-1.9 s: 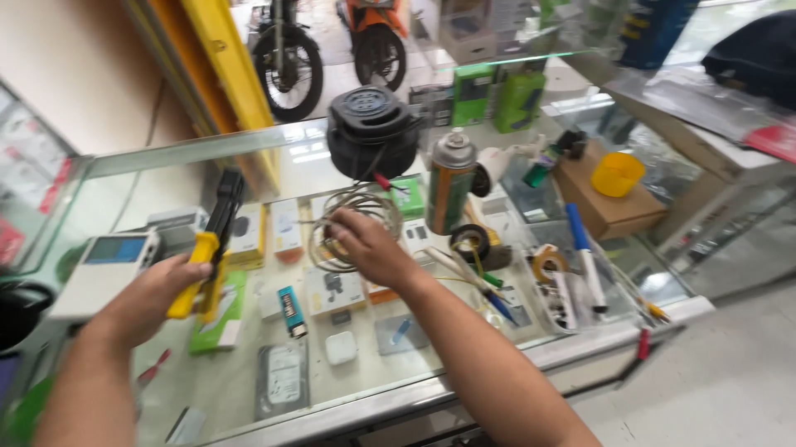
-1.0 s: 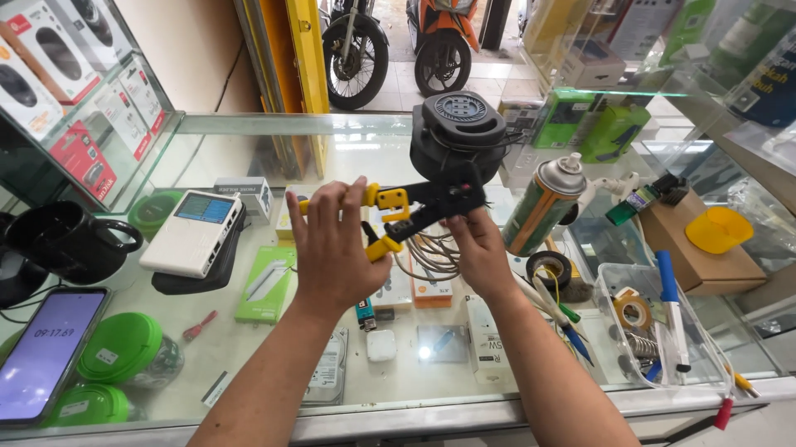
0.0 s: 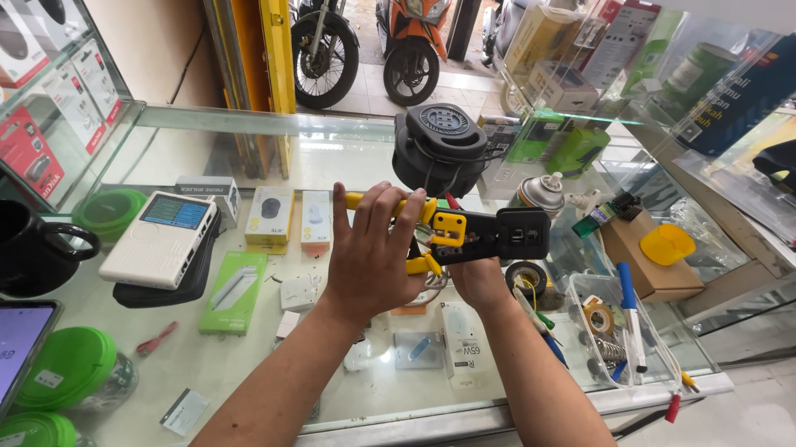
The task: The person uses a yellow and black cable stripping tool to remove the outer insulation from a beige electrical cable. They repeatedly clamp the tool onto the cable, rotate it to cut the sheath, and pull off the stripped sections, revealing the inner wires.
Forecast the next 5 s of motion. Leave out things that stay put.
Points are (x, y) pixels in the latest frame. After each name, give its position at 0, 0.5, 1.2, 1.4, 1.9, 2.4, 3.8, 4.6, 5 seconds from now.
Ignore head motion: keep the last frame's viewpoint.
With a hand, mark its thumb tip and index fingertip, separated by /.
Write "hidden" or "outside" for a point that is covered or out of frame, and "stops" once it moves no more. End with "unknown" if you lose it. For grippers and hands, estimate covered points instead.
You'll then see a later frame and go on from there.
yellow and black crimping tool: (448, 231) (445, 241) (456, 259) (457, 262) (459, 265) (460, 267) (458, 271) stops
coiled beige cable: (430, 276) (427, 279) (399, 244) (396, 244) (391, 243) (382, 244) (373, 247) stops
left hand: (425, 258)/(425, 191) (421, 268)/(420, 201) (426, 278)/(429, 220) (427, 278)/(431, 222) (429, 282)/(434, 222) (431, 278)/(423, 228) (425, 272)/(421, 245) (423, 280)/(416, 249) (424, 282)/(414, 251)
right hand: (453, 230)/(439, 214) (463, 240)/(441, 235) (452, 259)/(442, 254) (443, 255)/(439, 249) (453, 272)/(449, 251) (455, 272)/(447, 255) (454, 260)/(443, 266) (445, 266)/(440, 269) (431, 273)/(443, 271)

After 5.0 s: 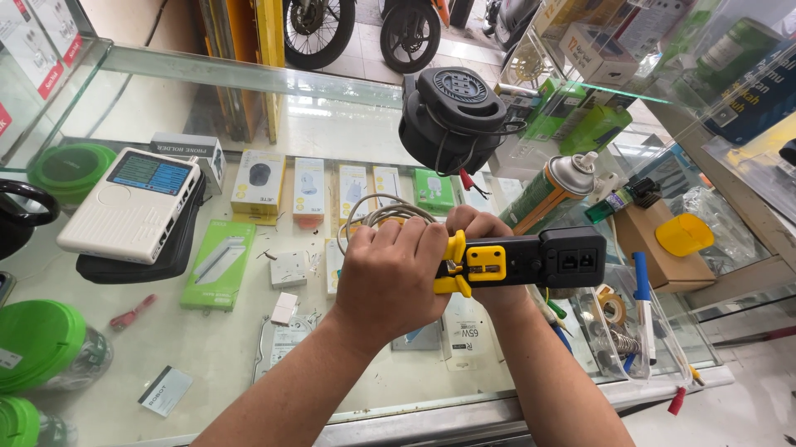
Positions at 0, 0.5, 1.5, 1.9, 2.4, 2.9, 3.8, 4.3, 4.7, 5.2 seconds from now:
yellow and black crimping tool: (484, 263) (478, 257) (459, 238) (456, 239) (454, 238) (448, 233) (394, 169) (368, 149) (386, 149) (397, 168)
coiled beige cable: (389, 228) (388, 228) (395, 242) (395, 249) (391, 249) (391, 255) (416, 245) (427, 241) (424, 251) (422, 256)
left hand: (444, 269)/(438, 235) (441, 268)/(431, 232) (437, 253)/(416, 208) (435, 253)/(413, 211) (432, 252)/(410, 219) (427, 249)/(405, 214) (384, 234)/(380, 194) (363, 214)/(342, 175) (377, 226)/(379, 193) (376, 280)/(421, 198)
right hand: (456, 261)/(468, 258) (464, 254)/(464, 256) (456, 241)/(448, 228) (457, 238)/(446, 226) (450, 239)/(437, 233) (448, 239)/(430, 232) (480, 204)/(465, 206) (476, 244)/(467, 237) (481, 219)/(456, 219) (456, 218)/(446, 207)

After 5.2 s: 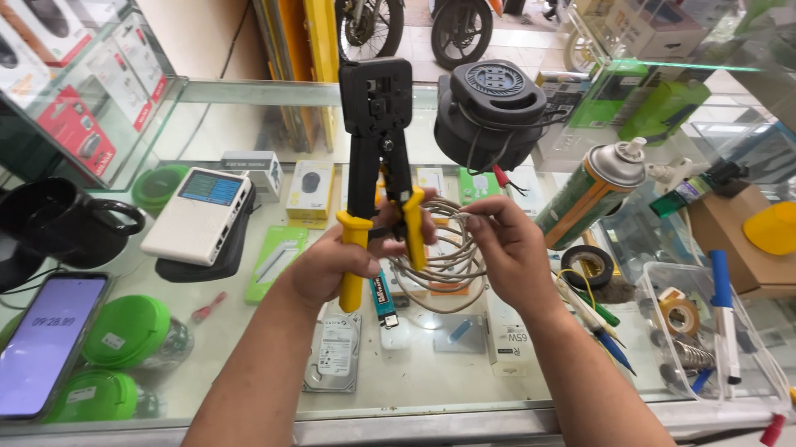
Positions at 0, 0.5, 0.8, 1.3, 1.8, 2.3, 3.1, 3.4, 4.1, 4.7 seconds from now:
yellow and black crimping tool: (377, 174) (360, 179) (349, 197) (342, 204) (336, 211) stops
coiled beige cable: (440, 257) (458, 236) (468, 234) (470, 231) stops
left hand: (382, 280)/(431, 199) (383, 218)/(323, 180) (370, 230)/(318, 195) (363, 231)/(310, 205) (376, 221)/(312, 181) (435, 226)/(439, 219) (413, 213)/(417, 210) (415, 211)/(414, 206) (425, 248)/(433, 235) (411, 244)/(402, 253)
right hand: (474, 217)/(463, 207) (471, 218)/(467, 210) (473, 215)/(467, 209) (462, 220)/(459, 212) (464, 220)/(464, 213) (456, 226)/(459, 225) (444, 231)/(449, 232) (442, 230)/(442, 231) (443, 248)/(441, 242) (427, 262)/(423, 264)

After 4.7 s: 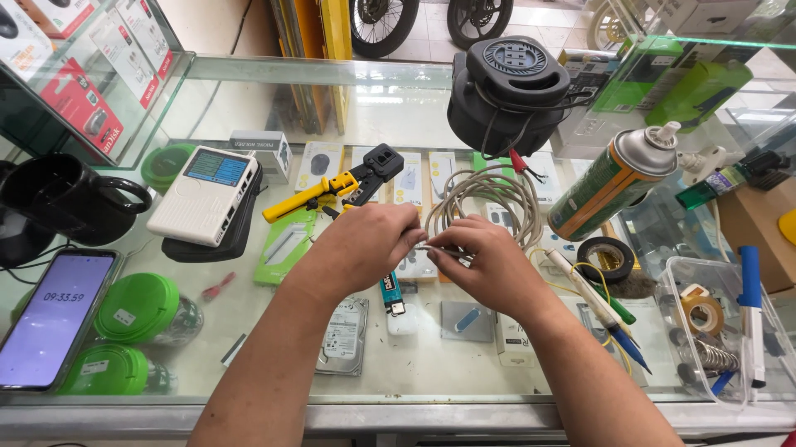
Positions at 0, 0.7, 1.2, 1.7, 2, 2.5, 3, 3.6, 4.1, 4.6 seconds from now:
coiled beige cable: (485, 217) (517, 227) (521, 226) (516, 224) (515, 224) (515, 225) (516, 226) (520, 223) (513, 225) (512, 228)
teal lighter: (391, 291) (421, 307) (433, 236) (425, 240) (425, 232) (420, 230) (387, 207) (401, 257) stops
left hand: (418, 230)/(409, 239) (388, 309)/(415, 296) (412, 184)/(428, 203) (426, 205)/(424, 244) (417, 202)/(426, 239) (412, 203)/(421, 227) (389, 216)/(387, 218) (422, 202)/(423, 189) (420, 215)/(413, 191) (422, 215)/(431, 187)
right hand: (435, 249)/(430, 251) (432, 245)/(425, 239) (445, 219)/(442, 211) (442, 223)/(438, 216) (439, 225)/(433, 220) (436, 227)/(432, 224) (446, 221)/(438, 215) (449, 220)/(441, 212) (445, 227)/(433, 216) (447, 226)/(431, 220)

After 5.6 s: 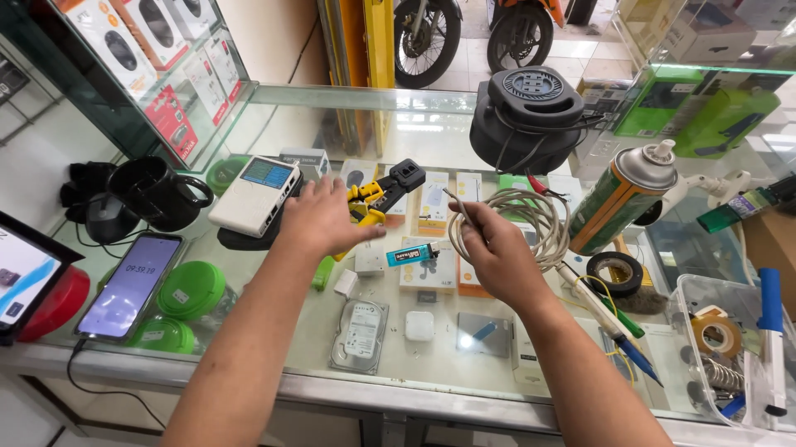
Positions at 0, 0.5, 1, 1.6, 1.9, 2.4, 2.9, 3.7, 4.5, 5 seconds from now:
yellow and black crimping tool: (369, 201) (375, 200) (373, 192) (379, 152) (462, 168) (470, 214) (476, 220) (480, 235) (479, 235) (469, 225)
coiled beige cable: (512, 231) (524, 233) (527, 233) (522, 232) (514, 225) (481, 258) (473, 264) (464, 273) (458, 263) (477, 287)
left hand: (388, 225)/(340, 184) (387, 225)/(345, 198) (358, 225)/(342, 188) (386, 203)/(363, 159) (440, 215)/(428, 128) (439, 236)/(437, 161) (447, 247)/(439, 176) (465, 239)/(440, 190) (465, 249)/(434, 215) (447, 253)/(442, 217)
right hand: (472, 229)/(451, 204) (468, 224)/(453, 215) (470, 221)/(460, 211) (501, 202)/(489, 190) (530, 194)/(511, 186) (513, 211)/(490, 195) (531, 217)/(497, 206) (520, 232)/(505, 241) (507, 230)/(503, 213) (497, 215)/(489, 247)

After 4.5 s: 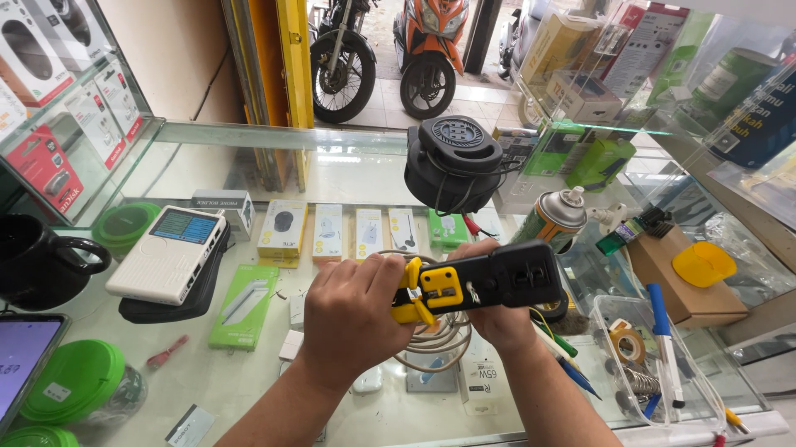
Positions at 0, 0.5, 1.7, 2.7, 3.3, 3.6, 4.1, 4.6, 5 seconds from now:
yellow and black crimping tool: (442, 288) (424, 275) (430, 263) (423, 304) (425, 304) (410, 302) (407, 309) (386, 297) (411, 311)
coiled beige cable: (425, 320) (442, 339) (462, 335) (482, 312) (507, 298) (495, 296) (501, 298) (502, 305) (494, 302)
left hand: (427, 302)/(396, 272) (405, 305)/(398, 269) (417, 308)/(398, 270) (425, 223)/(444, 251) (463, 359)/(416, 353) (402, 236)/(420, 247) (426, 361)/(401, 339) (368, 318)/(370, 271) (420, 231)/(420, 255)
right hand: (470, 283)/(463, 265) (453, 265)/(448, 297) (476, 262)/(476, 290) (436, 319)/(420, 319) (454, 277)/(447, 277) (437, 318)/(424, 325) (451, 293)/(445, 304) (439, 307)/(436, 314) (428, 329)/(412, 330)

